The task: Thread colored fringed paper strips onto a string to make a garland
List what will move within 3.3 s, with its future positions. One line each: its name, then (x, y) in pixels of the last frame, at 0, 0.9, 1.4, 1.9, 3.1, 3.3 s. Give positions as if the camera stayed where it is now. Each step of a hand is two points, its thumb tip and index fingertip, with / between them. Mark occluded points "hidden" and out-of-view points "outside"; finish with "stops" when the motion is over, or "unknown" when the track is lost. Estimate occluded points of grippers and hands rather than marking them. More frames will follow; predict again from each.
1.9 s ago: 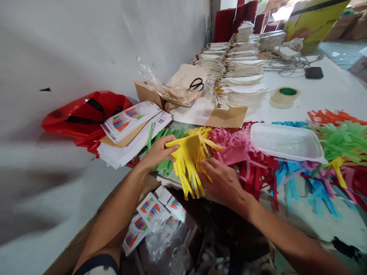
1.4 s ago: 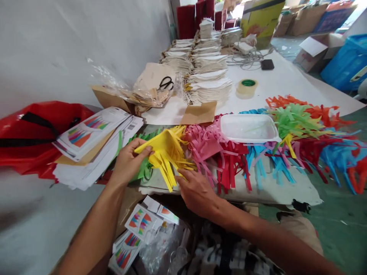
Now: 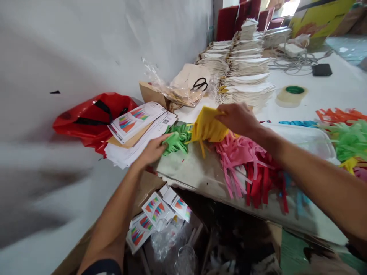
yellow fringed paper stack: (209, 128) (200, 149) (205, 153) stops
green fringed paper stack: (177, 138) (172, 150) stops
left hand: (168, 145)/(173, 137) (166, 179)/(184, 170) (201, 179)/(215, 166) (346, 230)/(354, 234) outside outside
right hand: (219, 116)/(219, 116) (202, 170)/(199, 170) (285, 249)/(262, 241) unknown

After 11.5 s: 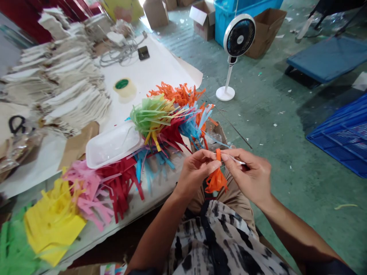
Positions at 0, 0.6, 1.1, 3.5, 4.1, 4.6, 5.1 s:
white string: (236, 161) (238, 160) (232, 178) hidden (219, 132) stops
orange paper tassel: (217, 178) (225, 187) (233, 199) hidden (208, 174) (213, 175) (216, 173)
blue paper tassel: hidden hidden hidden (187, 139) (201, 142) (207, 143) (209, 148)
left hand: (221, 162)/(215, 163) (222, 163)/(225, 167) (225, 173)/(223, 180) (202, 145)/(199, 138) (207, 137)/(207, 134) (212, 136)/(213, 135) (216, 139)/(210, 142)
right hand: (224, 157)/(219, 155) (232, 162)/(227, 157) (226, 181)/(220, 182) unknown

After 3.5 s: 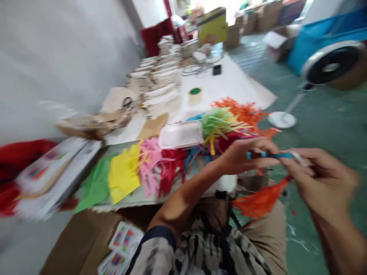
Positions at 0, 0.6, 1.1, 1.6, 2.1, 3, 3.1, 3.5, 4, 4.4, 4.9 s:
white string: hidden (309, 164) (306, 165) (306, 163) (304, 165) (307, 176) (307, 177) (308, 179) (321, 181) (312, 184) (321, 169)
orange paper tassel: hidden (280, 202) (285, 206) (290, 206) (295, 213) (320, 218) (321, 217) (302, 214) (319, 215) (305, 216) (350, 226)
blue paper tassel: (267, 156) (281, 165) (287, 169) (291, 175) (292, 176) (293, 189) (293, 189) (296, 194) (312, 191) (302, 195) (319, 195)
left hand: (288, 169)/(284, 160) (299, 164)/(291, 159) (301, 165)/(299, 163) (317, 170)/(294, 169) (305, 163)/(291, 167) (310, 177)/(299, 171) (311, 179)/(300, 172) (311, 181)/(303, 176) (311, 184)/(307, 179) (306, 182)/(302, 176) (291, 209)/(288, 200)

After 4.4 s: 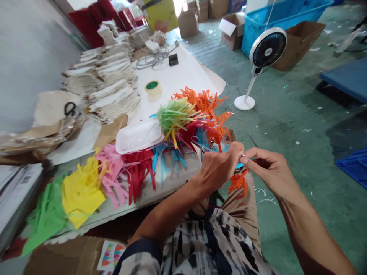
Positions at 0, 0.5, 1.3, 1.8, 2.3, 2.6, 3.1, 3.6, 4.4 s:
white string: (243, 155) (244, 141) (247, 113) (262, 104) (210, 123) (210, 125) (206, 123) (200, 129) (202, 128)
orange paper tassel: (239, 182) (251, 182) (219, 169) (230, 161) (220, 163) (219, 164) (219, 167) (218, 169) (220, 171)
blue paper tassel: (238, 166) (242, 163) (210, 151) (215, 143) (196, 153) (195, 154) (194, 156) (194, 156) (196, 158)
dark red paper tassel: hidden hidden (190, 133) (185, 133) (194, 128) (194, 129) (196, 129) (194, 129) (202, 130)
left hand: (240, 154)/(239, 150) (232, 179)/(233, 172) (193, 148)/(200, 149) (192, 126)/(187, 125) (199, 134)/(196, 131) (195, 131)/(192, 130) (196, 130)/(195, 130) (194, 128)/(193, 128) (201, 131)/(199, 128)
right hand: (240, 161)/(240, 161) (288, 109)/(293, 118) (239, 118)/(243, 122) (253, 109)/(253, 112) (199, 129)/(198, 128) (199, 131)/(198, 131) (201, 130)/(203, 130) (202, 132)/(205, 139) (203, 133)/(208, 139)

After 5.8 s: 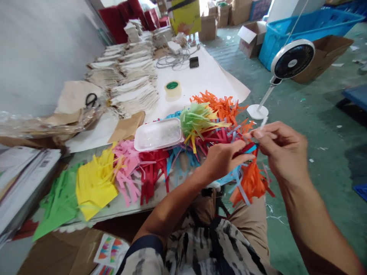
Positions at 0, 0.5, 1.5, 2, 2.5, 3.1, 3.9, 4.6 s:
white string: (263, 125) (317, 107) (231, 128) (248, 120) (246, 127) (244, 131) (240, 137) (244, 141)
orange paper tassel: (252, 182) (264, 175) (261, 181) (258, 178) (269, 180) (271, 181) (277, 188) (279, 188)
blue paper tassel: (234, 175) (247, 161) (238, 167) (237, 164) (246, 168) (246, 173) stops
dark red paper tassel: (227, 137) (234, 142) (222, 144) (231, 144) (235, 138) (240, 137) (239, 147) (240, 151)
pink paper tassel: hidden hidden (209, 144) (219, 138) (225, 152) (226, 162) (221, 161) (222, 165)
left hand: (257, 157)/(249, 148) (205, 148)/(209, 149) (212, 137)/(212, 136) (208, 142)/(211, 141) (218, 137)/(224, 129) (245, 145)/(236, 144) (235, 136)/(230, 141) (242, 139)/(234, 146)
right hand: (253, 133)/(255, 135) (294, 116)/(304, 116) (231, 133)/(231, 135) (244, 127)/(244, 128) (247, 133)/(248, 137) (245, 139)/(241, 141) (241, 141)/(242, 151) (242, 146)/(246, 155)

